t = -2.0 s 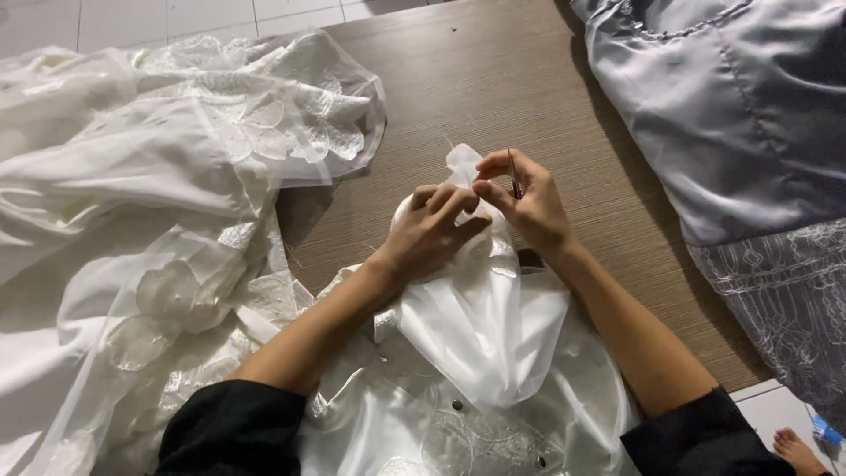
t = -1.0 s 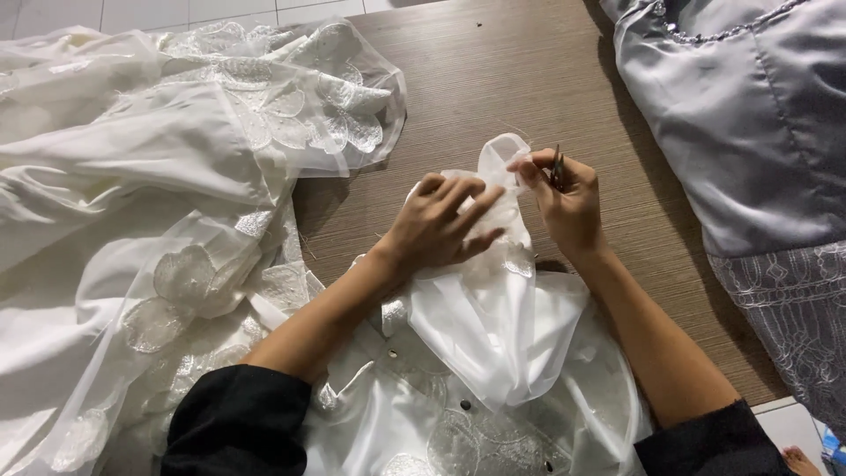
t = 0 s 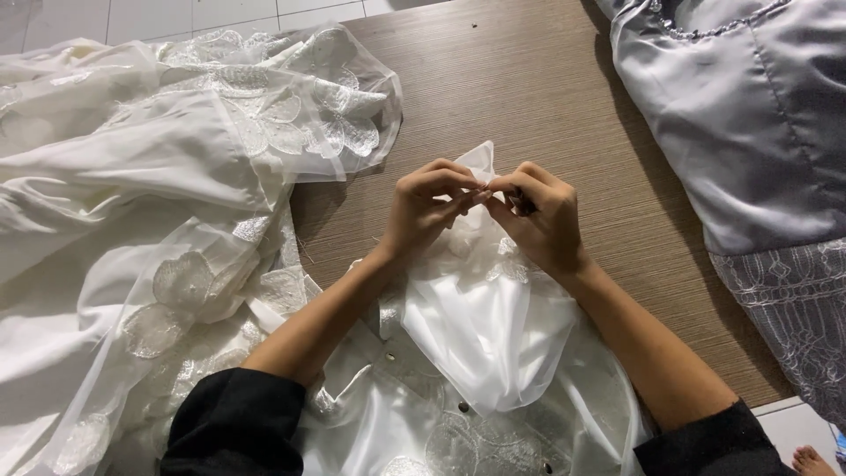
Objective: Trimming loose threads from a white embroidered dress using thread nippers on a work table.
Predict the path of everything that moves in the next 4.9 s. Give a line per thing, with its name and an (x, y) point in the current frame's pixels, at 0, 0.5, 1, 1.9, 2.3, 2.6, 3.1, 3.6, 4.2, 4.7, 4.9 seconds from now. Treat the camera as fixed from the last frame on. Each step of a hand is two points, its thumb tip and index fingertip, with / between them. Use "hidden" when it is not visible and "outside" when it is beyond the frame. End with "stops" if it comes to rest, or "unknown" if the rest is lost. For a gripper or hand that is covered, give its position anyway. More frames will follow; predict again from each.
white embroidered dress: (473, 360) (474, 359) (471, 360) (469, 360) (479, 359) (476, 355) (486, 359) (484, 360) (493, 363) stops
metal thread nippers: (521, 201) (519, 196) (496, 196) (494, 186) (523, 189) (520, 182) (548, 174) (544, 197) (550, 201) (542, 208) (538, 210)
left hand: (484, 197)/(481, 186) (474, 178)/(472, 180) (462, 166)/(462, 172) (473, 183)/(472, 186) (472, 162)/(467, 163) (436, 79)/(467, 38) (514, 173)/(512, 151) (507, 184)/(508, 172) (513, 210)/(518, 201) (512, 226)/(522, 216) (512, 228)/(520, 221)
right hand: (488, 192)/(488, 192) (490, 188)/(491, 188) (485, 209)/(505, 200) (489, 199)/(503, 194) (495, 187)/(491, 192) (498, 189)/(501, 202) (517, 163)/(508, 163) (512, 207)/(510, 201) (542, 210)/(551, 221) (529, 215)/(542, 228) (529, 218)/(538, 232)

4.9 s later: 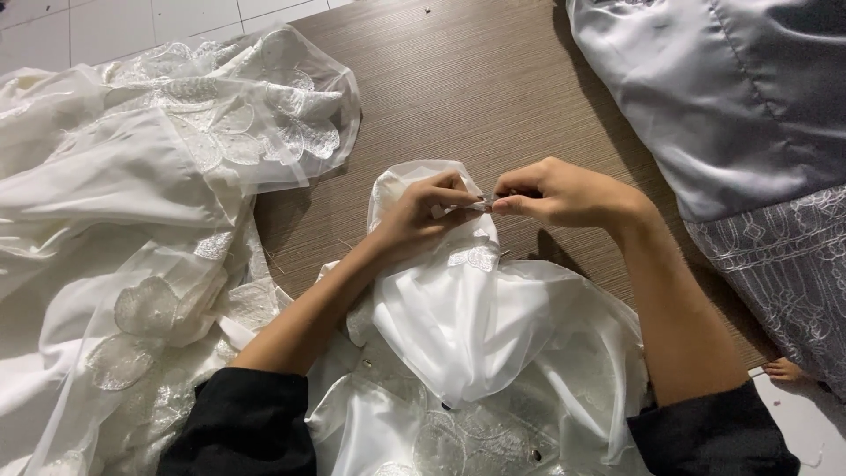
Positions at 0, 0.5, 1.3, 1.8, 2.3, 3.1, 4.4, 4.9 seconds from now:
white embroidered dress: (469, 357) (469, 357) (469, 358) (469, 359) (455, 367) (478, 301) (513, 316) (518, 332)
metal thread nippers: (502, 197) (501, 198) (506, 195) (501, 197) (465, 198) (557, 8) (543, 48) (387, 277)
left hand: (478, 217)/(486, 210) (478, 216)/(485, 210) (478, 216)/(490, 203) (479, 216)/(489, 206) (425, 160)/(427, 139) (260, 425)/(230, 408) (317, 456)/(322, 437) (263, 353)/(247, 340)
right hand: (494, 206)/(505, 219) (493, 203)/(504, 219) (495, 196)/(509, 213) (492, 196)/(502, 212) (445, 220)/(437, 217) (556, 45)/(566, 18) (551, 57)/(556, 9) (375, 307)/(372, 289)

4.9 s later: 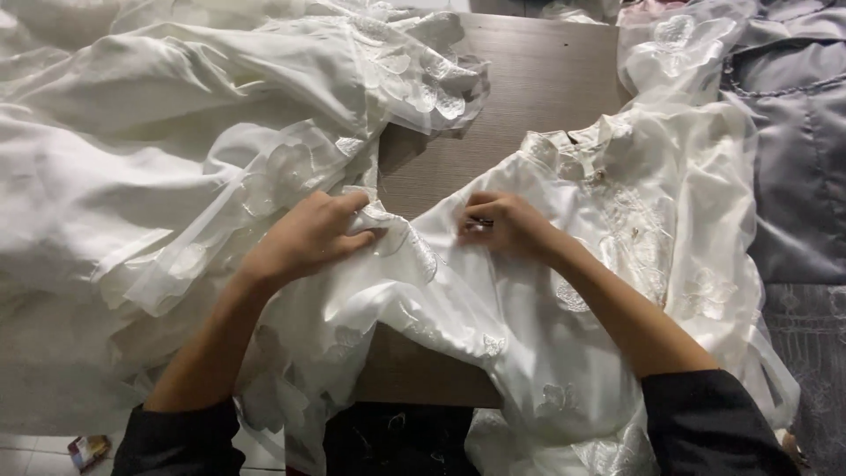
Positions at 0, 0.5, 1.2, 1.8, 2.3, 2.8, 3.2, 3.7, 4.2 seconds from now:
white embroidered dress: (582, 297) (561, 285) (610, 249) (611, 228) (601, 224) (589, 219) (588, 217) (594, 216) (576, 219)
metal thread nippers: (478, 225) (632, 56) (624, 129) (545, 175) (460, 223) (442, 209) (444, 204) (462, 215) (466, 215)
left hand: (373, 236)/(361, 223) (382, 224)/(373, 220) (418, 192)/(403, 166) (401, 276)/(426, 243) (415, 219)/(419, 213) (412, 211)/(415, 200) (416, 213)/(419, 207) (430, 236)/(425, 228) (430, 233)/(427, 222)
right hand: (458, 245)/(461, 230) (605, 71)/(619, 52) (599, 148)/(609, 139) (452, 280)/(429, 232) (432, 246)/(422, 230) (436, 215)/(427, 218) (446, 201)/(434, 217) (425, 227)/(430, 220) (433, 223)/(428, 205)

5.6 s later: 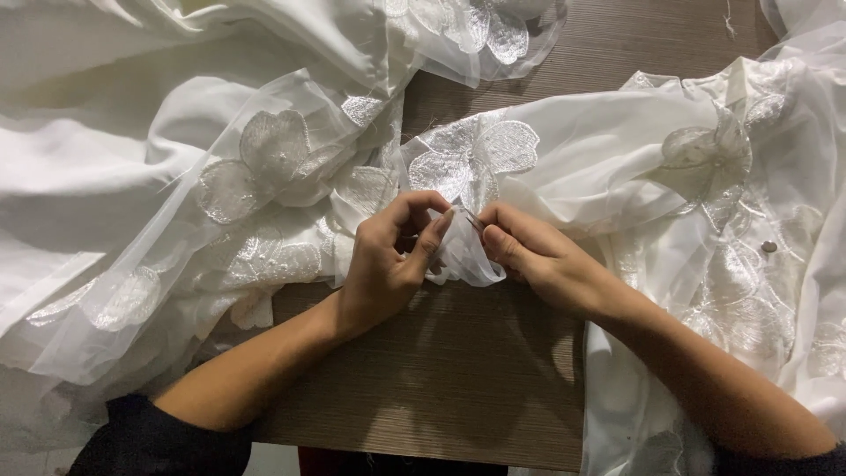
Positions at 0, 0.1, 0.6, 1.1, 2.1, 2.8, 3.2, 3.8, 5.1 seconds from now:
white embroidered dress: (694, 245) (695, 245) (702, 247) (705, 249) (709, 253) (717, 253) (726, 258) (713, 306) (551, 222)
metal thread nippers: (476, 222) (476, 222) (476, 224) (475, 225) (472, 223) (476, 216) (501, 194) outside outside
left hand: (447, 219)/(451, 208) (448, 220)/(450, 210) (457, 235)/(460, 219) (453, 234)/(457, 217) (452, 232)/(453, 216) (454, 234)/(457, 218) (474, 249)/(457, 239) (631, 353)/(539, 339) unknown
right hand: (484, 222)/(464, 243) (486, 223)/(468, 249) (487, 221)/(474, 254) (483, 222)/(471, 251) (481, 223)/(467, 247) (487, 214)/(480, 250) (512, 190)/(495, 224) outside outside

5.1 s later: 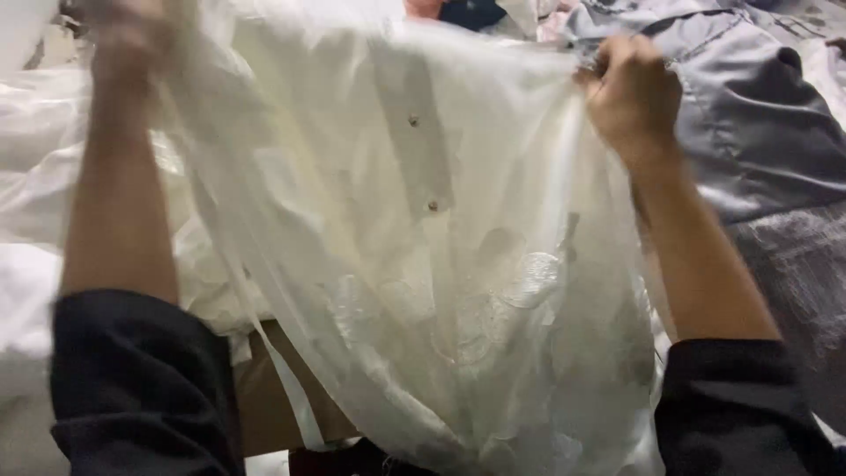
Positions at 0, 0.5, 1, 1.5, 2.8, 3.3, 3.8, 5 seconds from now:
white embroidered dress: (423, 238) (441, 269) (442, 281) (442, 275) (447, 276) stops
metal thread nippers: (591, 63) (503, 254) (483, 280) hidden (453, 242) (456, 236) (481, 234) (479, 246)
right hand: (583, 75)/(607, 63) (517, 267)/(490, 222) (463, 290)/(472, 258) (481, 227)/(477, 229) (459, 246)/(456, 249) (463, 239)/(456, 244) (458, 249)/(450, 241) (456, 259)/(460, 250)

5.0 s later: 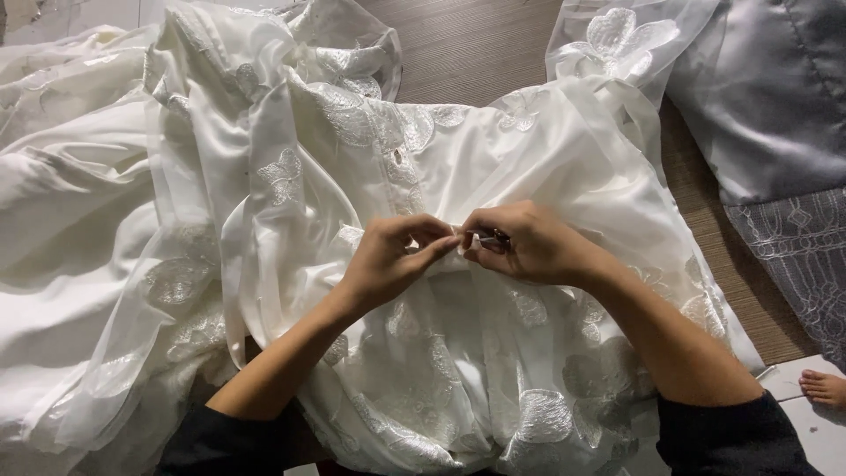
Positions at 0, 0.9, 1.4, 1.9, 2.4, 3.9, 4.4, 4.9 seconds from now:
metal thread nippers: (490, 238) (492, 225) (468, 239) (461, 243) (456, 247) (523, 210) (491, 196) (454, 245)
left hand: (460, 243)/(457, 239) (453, 266)/(409, 223) (447, 256)/(448, 244) (448, 257)/(450, 244) (450, 260)/(453, 246) (414, 269)/(419, 271) (422, 258)/(433, 249) (433, 263)/(444, 250)
right hand: (463, 255)/(467, 244) (456, 255)/(457, 218) (466, 250)/(468, 239) (461, 245)/(463, 240) (459, 251)/(465, 244) (492, 212)/(482, 206) (472, 228)/(483, 196) (451, 253)/(455, 240)

